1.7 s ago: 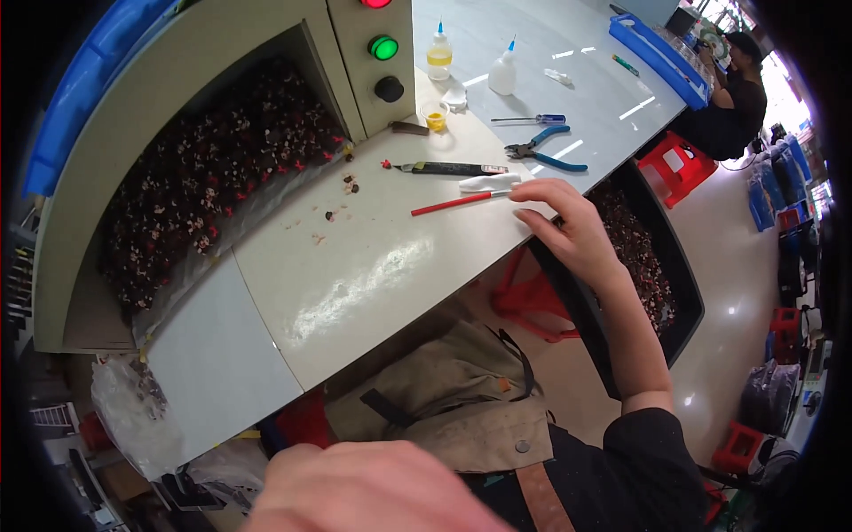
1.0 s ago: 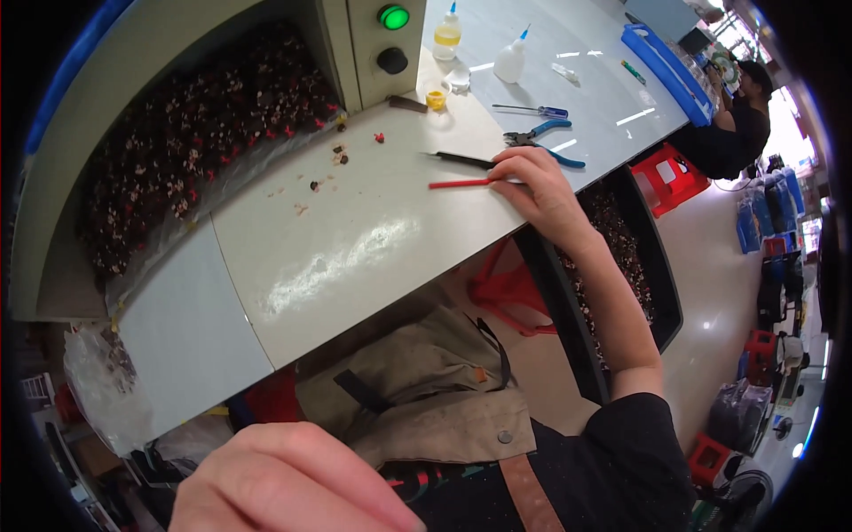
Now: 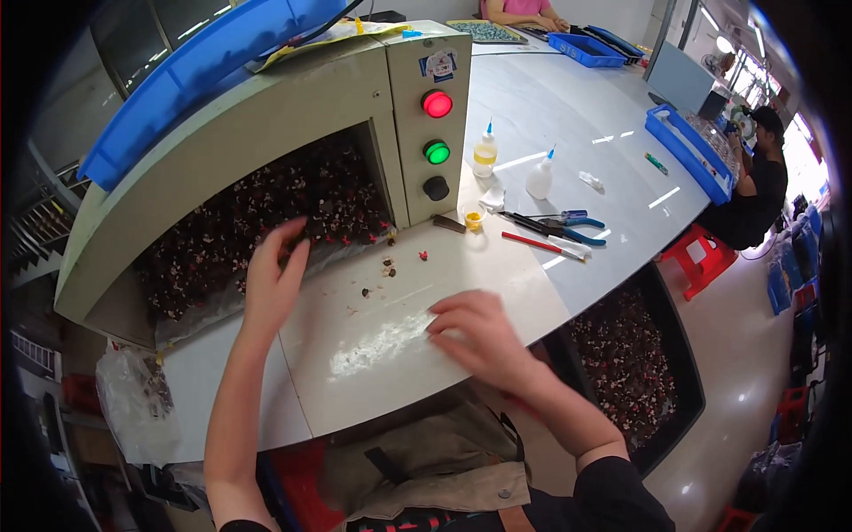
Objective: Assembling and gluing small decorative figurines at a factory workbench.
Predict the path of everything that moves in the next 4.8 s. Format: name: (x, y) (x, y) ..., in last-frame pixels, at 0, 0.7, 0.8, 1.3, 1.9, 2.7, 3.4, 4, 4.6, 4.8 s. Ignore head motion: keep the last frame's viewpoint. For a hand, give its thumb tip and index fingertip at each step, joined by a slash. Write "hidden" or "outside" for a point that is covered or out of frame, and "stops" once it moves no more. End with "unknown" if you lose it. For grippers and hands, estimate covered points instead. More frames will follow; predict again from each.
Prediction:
small brown monkey figurine with red bow: hidden hidden hidden (357, 353) (383, 365) (372, 371) (366, 377) (374, 374) (381, 371) (365, 376)
left hand: (304, 249)/(301, 224) (290, 191)/(293, 175) (278, 199)/(277, 183) (367, 367)/(361, 331) (361, 360)/(373, 334) (350, 365)/(363, 347) (346, 368)/(364, 346) (350, 363)/(373, 344) (361, 362)/(378, 341) (346, 370)/(363, 349)
right hand: (439, 341)/(439, 332) (388, 360)/(391, 354) (389, 362)/(392, 356) (376, 357)/(376, 339) (394, 384)/(393, 357) (387, 388)/(388, 363) (379, 394)/(377, 377) (388, 394)/(392, 374) (584, 522)/outside (611, 523)/outside

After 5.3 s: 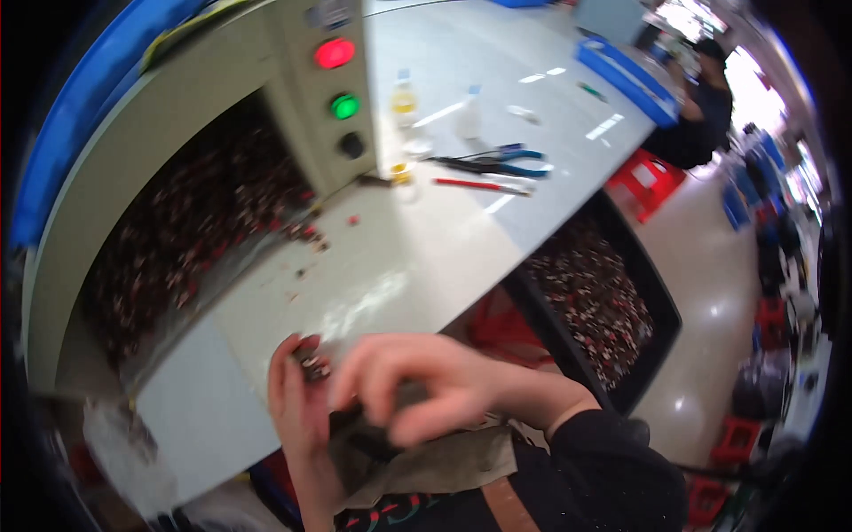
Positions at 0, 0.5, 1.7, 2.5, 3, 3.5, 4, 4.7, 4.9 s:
small brown monkey figurine with red bow: (311, 364) (312, 357) (331, 363) (335, 354) (336, 355) (329, 358) stops
left hand: (286, 360)/(294, 336) (292, 360)/(283, 324) (328, 364)/(308, 326) (316, 360)/(318, 319) (321, 362)/(321, 318) (317, 360)/(326, 320) (322, 368)/(329, 325) (310, 361)/(327, 323) (310, 360)/(325, 322)
right hand: (404, 451)/(382, 420) (323, 387)/(301, 336) (344, 378)/(318, 341) (350, 376)/(335, 332) (349, 375)/(336, 336) (347, 352)/(335, 331) (341, 351)/(328, 340) (348, 344)/(336, 333) (349, 348)/(335, 334)

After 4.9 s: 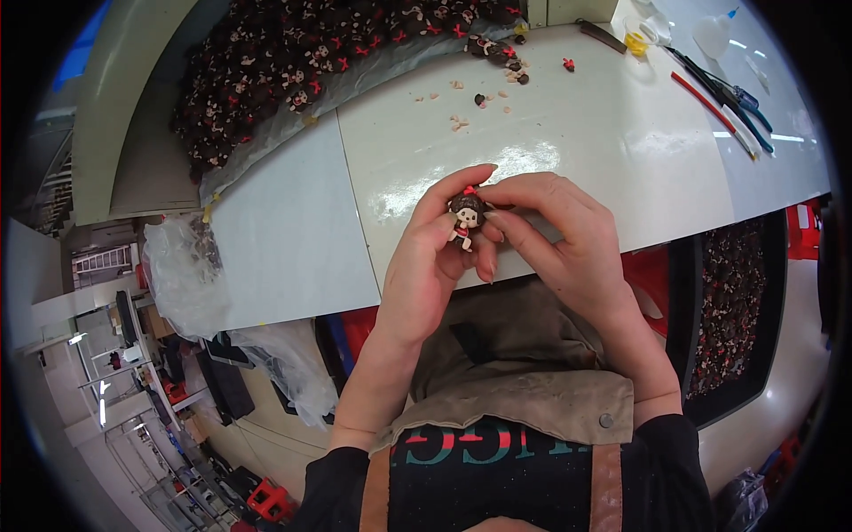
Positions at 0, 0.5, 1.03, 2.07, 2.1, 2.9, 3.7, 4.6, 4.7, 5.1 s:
small brown monkey figurine with red bow: (465, 218) (472, 227) (475, 224) (479, 228) (468, 223) (472, 224) (478, 246) (463, 250) (463, 251) (475, 248)
white glue bottle with blue nozzle: (712, 35) (712, 35) (712, 35) (712, 35) (712, 35) (724, 37) (706, 237) (590, 251) stops
left hand: (447, 215)/(483, 171) (453, 218)/(491, 178) (452, 219)/(491, 178) (474, 224)/(482, 166) (470, 219)/(470, 161) (459, 222)/(475, 168) (462, 243)/(495, 191) (448, 245)/(482, 196) (446, 245)/(480, 197) (458, 252)/(491, 192)
right hand: (505, 217)/(495, 193) (506, 235)/(491, 199) (509, 233)/(497, 199) (514, 238)/(507, 204) (513, 239)/(506, 202) (701, 30)/(718, 35) (659, 275)/(697, 201) (567, 290)/(591, 237) (566, 291)/(592, 239) (574, 288)/(600, 237)

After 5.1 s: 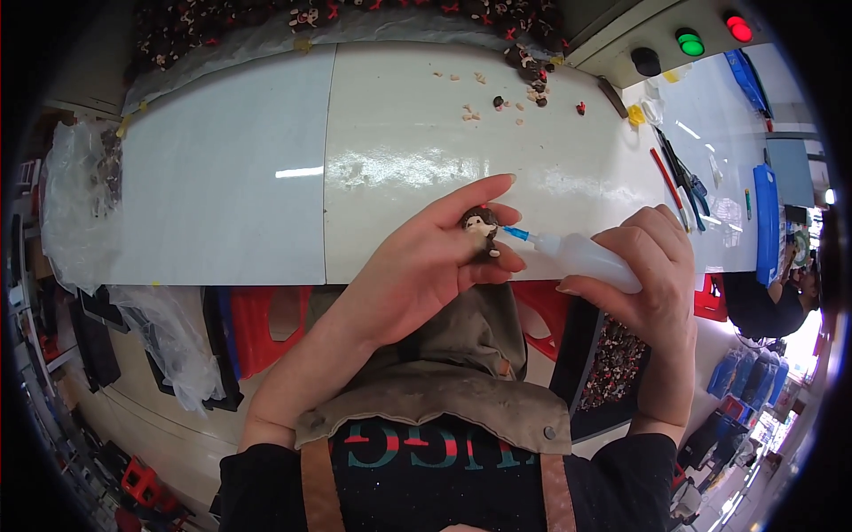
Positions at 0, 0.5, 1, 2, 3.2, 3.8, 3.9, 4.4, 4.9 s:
small brown monkey figurine with red bow: (481, 231) (504, 220) (533, 200) (541, 214) (549, 218) (519, 203) (517, 203) (524, 214) (528, 210)
white glue bottle with blue nozzle: (590, 259) (617, 251) (693, 132) (696, 121) stops
left hand: (475, 231)/(503, 183) (515, 243)/(515, 168) (539, 231)/(540, 163) (553, 241)/(541, 159) (557, 248)/(542, 184) (516, 212)/(486, 158) (512, 215)/(481, 157) (522, 227)/(489, 170) (518, 225)/(495, 166)
right hand: (569, 289)/(605, 251) (590, 279)/(623, 245) (685, 124)/(692, 128) (540, 219)/(565, 178) (544, 221)/(570, 187) (523, 219)/(558, 181) (521, 219)/(556, 180) (528, 227)/(562, 191) (528, 227)/(567, 193)

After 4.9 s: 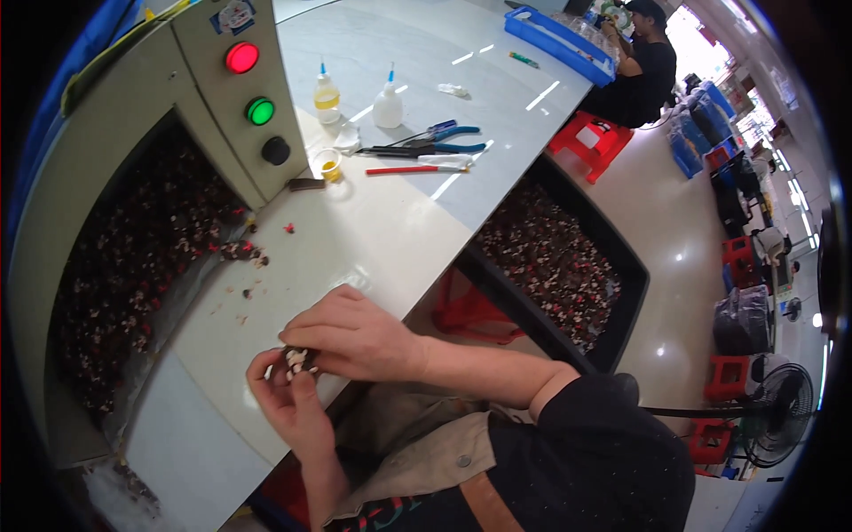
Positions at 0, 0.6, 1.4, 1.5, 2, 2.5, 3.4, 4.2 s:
small brown monkey figurine with red bow: (297, 360) (287, 364) (287, 369) (288, 369) (287, 360) (292, 363) (293, 363) (282, 347)
left hand: (298, 375)/(269, 351) (285, 374)/(247, 343) (284, 379)/(243, 345) (285, 380)/(244, 347) (285, 370)/(243, 336) (289, 371)/(249, 342) (289, 371)/(248, 340) (301, 362)/(254, 326)

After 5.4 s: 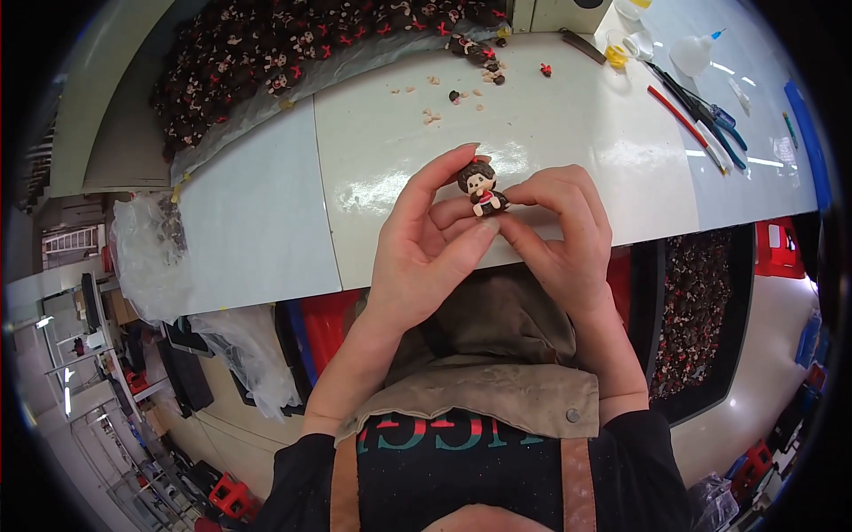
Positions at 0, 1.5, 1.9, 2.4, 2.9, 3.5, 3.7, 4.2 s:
small brown monkey figurine with red bow: (482, 188) (408, 183) (436, 186) (443, 188) (447, 193) (433, 199) (419, 200) hidden
left hand: (485, 229)/(461, 148) (379, 188)/(393, 141) (402, 185)/(428, 143) (413, 184)/(442, 147) (414, 189)/(443, 148) (423, 211)/(416, 160) (412, 221)/(403, 166) outside
right hand: (500, 216)/(515, 197) (475, 347)/(493, 310) (448, 223)/(469, 189) (451, 220)/(480, 161) (446, 224)/(460, 158) (445, 224)/(438, 174) (464, 243)/(468, 172) (684, 145)/(689, 124)

